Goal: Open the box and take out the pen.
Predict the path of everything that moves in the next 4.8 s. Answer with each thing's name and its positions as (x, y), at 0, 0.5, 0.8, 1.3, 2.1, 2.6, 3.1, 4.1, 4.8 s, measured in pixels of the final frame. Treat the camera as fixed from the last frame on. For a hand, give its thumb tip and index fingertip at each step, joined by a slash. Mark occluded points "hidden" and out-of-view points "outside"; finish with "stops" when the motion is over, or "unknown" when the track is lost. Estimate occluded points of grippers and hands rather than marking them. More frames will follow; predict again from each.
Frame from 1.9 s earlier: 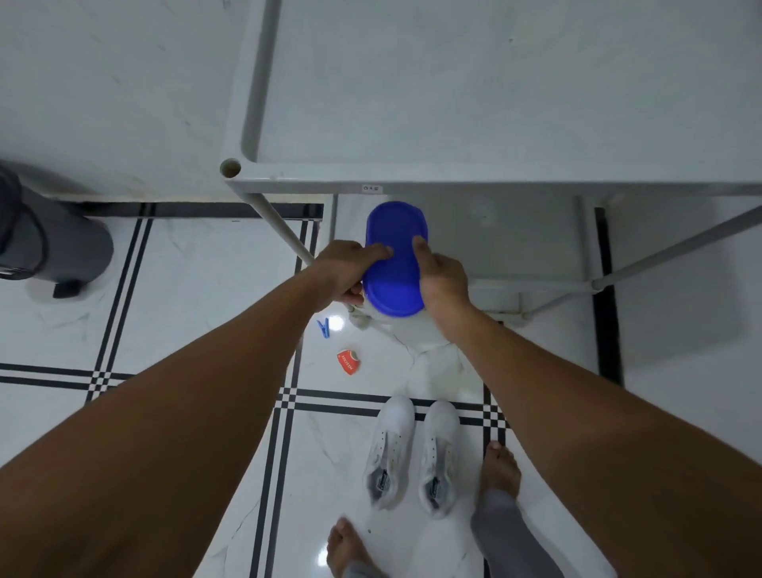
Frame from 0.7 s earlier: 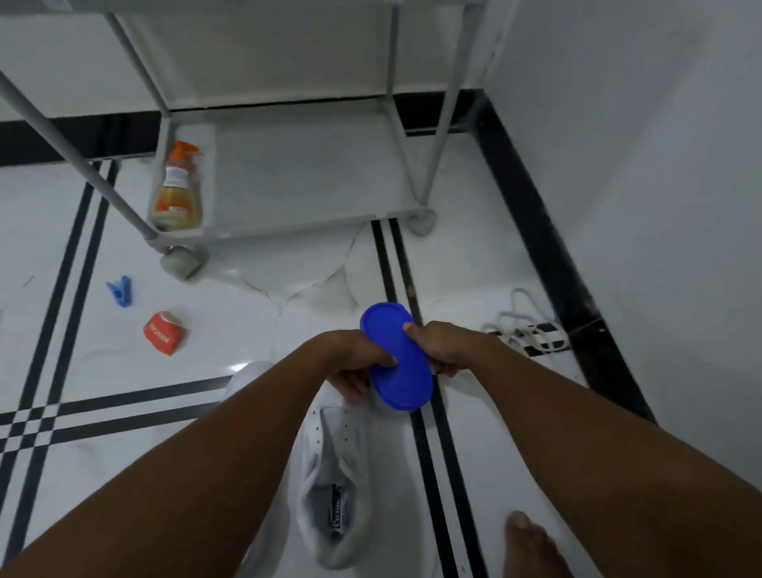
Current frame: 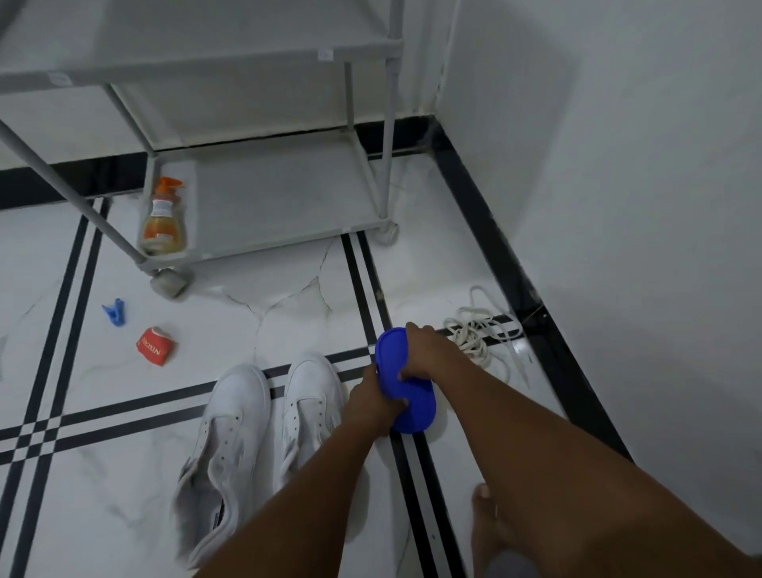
blue oval lid: (405, 381) (406, 379) (401, 366) (356, 385) (343, 376) (305, 309) (383, 347) (411, 370) (349, 292)
clear plastic box: (411, 399) (410, 399) (410, 392) (408, 385) (428, 389) (428, 389) (428, 389) (415, 387) (346, 335)
white shoelace: hidden hidden hidden (403, 386) (419, 396) (376, 350) (374, 417) (359, 379) (359, 379)
left hand: (406, 401)/(378, 368) (408, 397)/(376, 366) (444, 389)/(362, 346) (379, 390)/(362, 376) (358, 373)/(356, 373) (314, 293)/(318, 310) (364, 348)/(343, 323) (399, 369)/(393, 381) (327, 238)/(334, 272)
right hand: (401, 380)/(410, 333) (392, 367)/(410, 329) (380, 348)/(399, 332) (406, 349)/(407, 347) (417, 369)/(417, 366) (372, 336)/(378, 336) (383, 303)/(384, 325) (425, 342)/(429, 366) (359, 258)/(363, 283)

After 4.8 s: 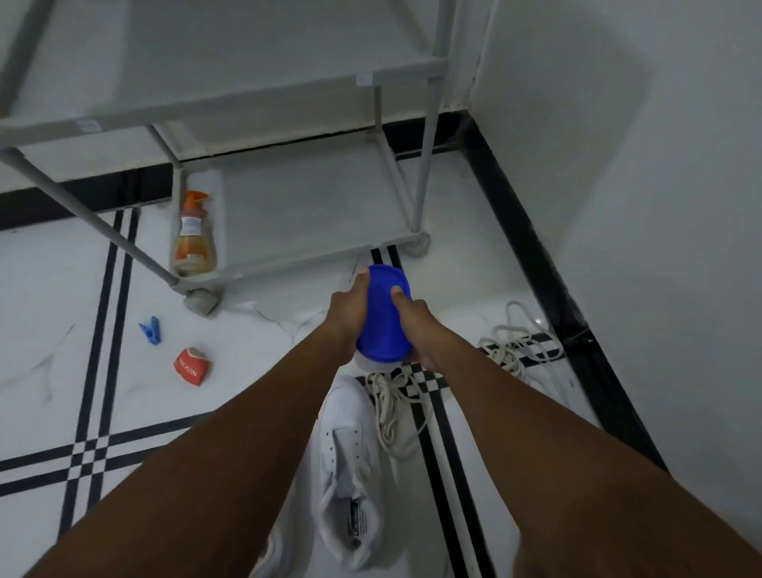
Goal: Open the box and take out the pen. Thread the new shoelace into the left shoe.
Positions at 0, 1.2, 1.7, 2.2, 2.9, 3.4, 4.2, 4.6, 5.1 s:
blue oval lid: (383, 313) (34, 33) (26, 18) (30, 29) stops
clear plastic box: (381, 358) (72, 114) (66, 112) (62, 76) stops
white shoelace: (393, 408) (393, 408) (393, 408) (393, 408) (393, 408) (393, 408) (393, 408) (389, 405) (356, 381)
white sneaker, left shoe: (277, 524) (277, 524) (277, 524) (277, 524) (277, 524) (277, 524) (272, 502) (281, 508) (281, 508)
left hand: (363, 267)/(369, 296) outside outside outside/(75, 90) (270, 270)/(302, 300) (322, 295)/(342, 313) (307, 442)/(272, 407) (331, 422)/(307, 370) (225, 365)/(242, 360)
right hand: (396, 285)/(397, 305) outside/(24, 26) outside/(12, 28) (141, 51)/(145, 104) (350, 290)/(332, 302) (369, 356)/(356, 367) (435, 425)/(424, 420) (397, 412)/(403, 411) (368, 389)/(366, 393)

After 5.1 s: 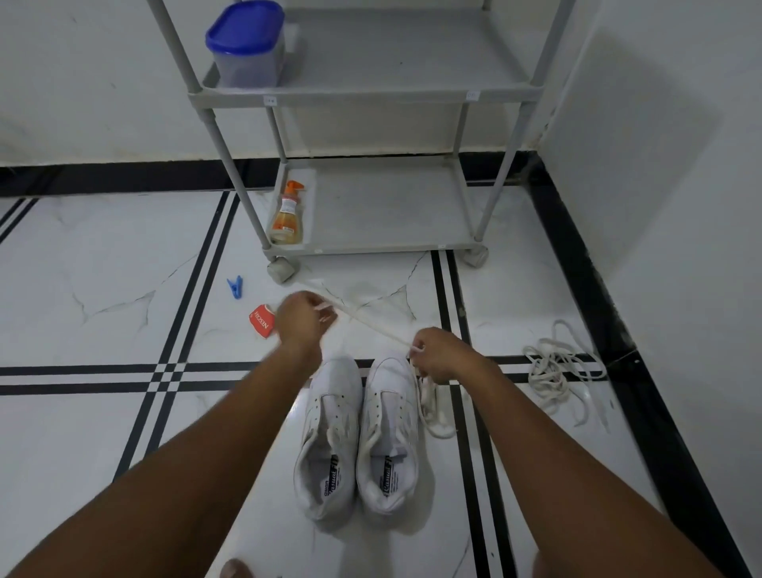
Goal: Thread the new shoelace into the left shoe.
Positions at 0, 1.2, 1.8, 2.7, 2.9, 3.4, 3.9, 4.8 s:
white shoelace: (411, 348) (368, 349) (378, 361) (370, 367) (375, 372) (366, 364) (363, 352) (333, 362)
white sneaker, left shoe: (329, 437) (329, 437) (329, 437) (330, 436) (342, 444) (352, 436) (358, 429) (359, 431)
white sneaker, right shoe: (389, 435) (389, 435) (389, 435) (391, 437) (409, 436) (418, 438) (426, 428) (426, 427)
left hand: (310, 304)/(324, 301) (360, 324)/(369, 354) (381, 376)/(379, 356) (336, 409)/(317, 393) (352, 415)/(336, 395) (351, 402)/(328, 407) (354, 387)/(344, 406) (373, 417)/(364, 411)
right hand: (420, 357)/(417, 362) (365, 347)/(369, 340) (383, 352)/(380, 354) (366, 423)/(367, 408) (394, 411)/(392, 396) (405, 369)/(398, 356) (401, 350)/(396, 347) (386, 382)/(382, 371)

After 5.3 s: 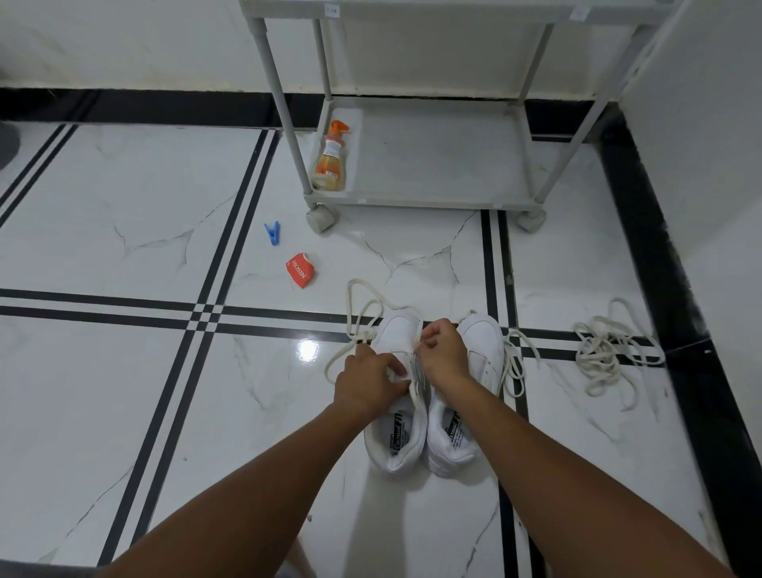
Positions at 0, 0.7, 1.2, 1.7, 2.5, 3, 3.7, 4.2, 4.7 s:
white shoelace: (369, 319) (369, 320) (367, 321) (369, 324) (372, 324) (398, 354) (400, 357) (419, 347) (429, 371)
left hand: (412, 381)/(403, 372) (414, 380)/(402, 370) (381, 364)/(391, 355) (390, 371)/(400, 355) (392, 349)/(394, 358) (385, 351)/(362, 354) (391, 371)/(364, 361) (450, 324)/(431, 333) (432, 356)/(438, 364)
right hand: (422, 346)/(423, 338) (419, 346)/(412, 340) (420, 365)/(411, 342) (429, 363)/(416, 343) (422, 363)/(423, 337) (423, 362)/(425, 350) (423, 364)/(428, 350) (420, 359)/(427, 349) (434, 341)/(434, 329)

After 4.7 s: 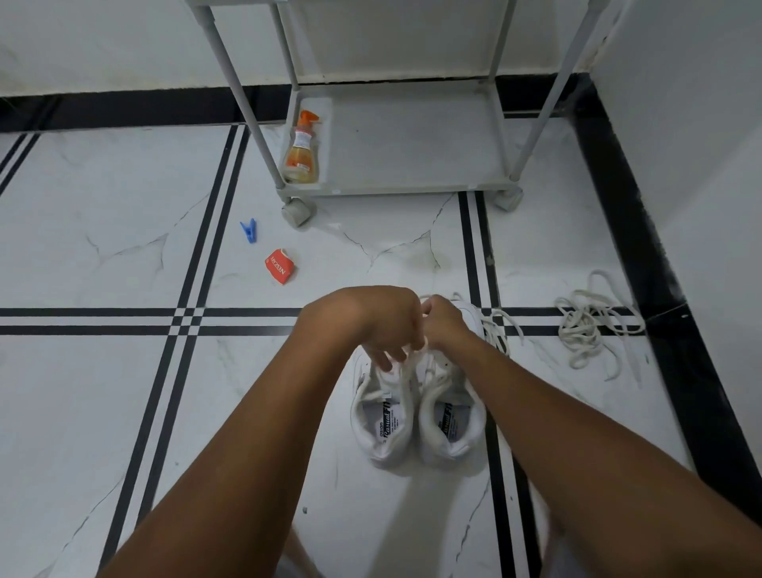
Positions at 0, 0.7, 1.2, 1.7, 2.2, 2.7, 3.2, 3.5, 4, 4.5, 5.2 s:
white shoelace: (411, 358) (385, 337) (437, 367) (419, 372) (419, 371) (400, 349) (409, 371) (404, 367) (375, 342) (380, 345) (379, 335)
left hand: (409, 342)/(416, 349) (370, 323)/(371, 305) (439, 365)/(448, 355) (366, 297)/(367, 320) (324, 269)/(326, 294) (334, 271)/(338, 289) (337, 310)/(318, 270) (358, 331)/(364, 343) (351, 338)/(352, 345) (361, 340)/(360, 344) (368, 352)/(366, 353)
right hand: (417, 327)/(417, 315) (417, 311)/(412, 308) (394, 254)/(396, 257) (385, 289)/(382, 287) (398, 265)/(390, 265) (367, 318)/(349, 330) (379, 338)/(374, 332) (369, 333)/(386, 322) (381, 349)/(377, 350) (378, 348)/(379, 347) (385, 348)/(377, 345)

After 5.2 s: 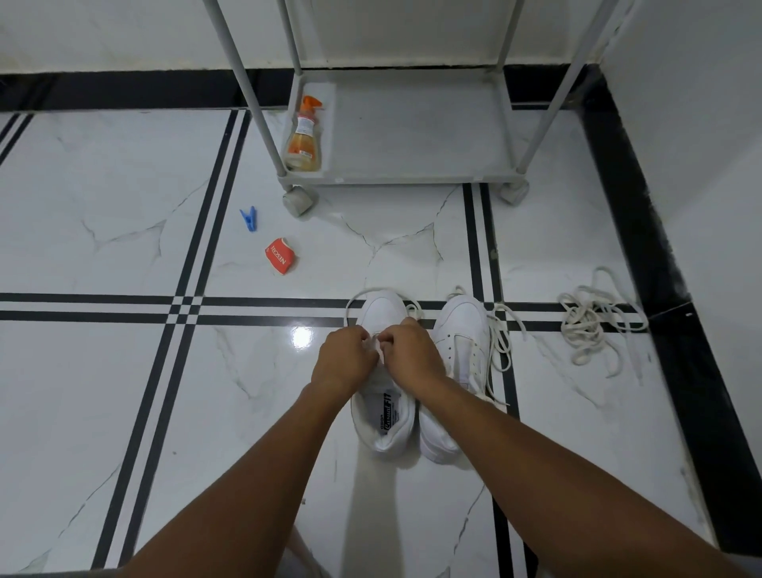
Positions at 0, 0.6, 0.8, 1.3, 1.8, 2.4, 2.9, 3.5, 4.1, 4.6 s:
white shoelace: (381, 328) (371, 330) (377, 334) (402, 373) (402, 368) (405, 360) (392, 351) (408, 377) (407, 366) (403, 366)
left hand: (370, 344)/(367, 345) (367, 342)/(368, 340) (368, 345)/(356, 346) (348, 270)/(348, 268) (362, 316)/(368, 327) (385, 378)/(355, 352) (382, 363)/(349, 362) (380, 361)/(355, 365) (380, 360)/(352, 363) (384, 358)/(350, 358)
right hand: (386, 341)/(378, 337) (377, 332)/(376, 337) (395, 308)/(392, 311) (392, 339)/(389, 337) (388, 339)/(382, 340) (403, 309)/(396, 311) (391, 352)/(401, 356) (380, 351)/(392, 360) (369, 287)/(402, 298) (365, 274)/(399, 286)

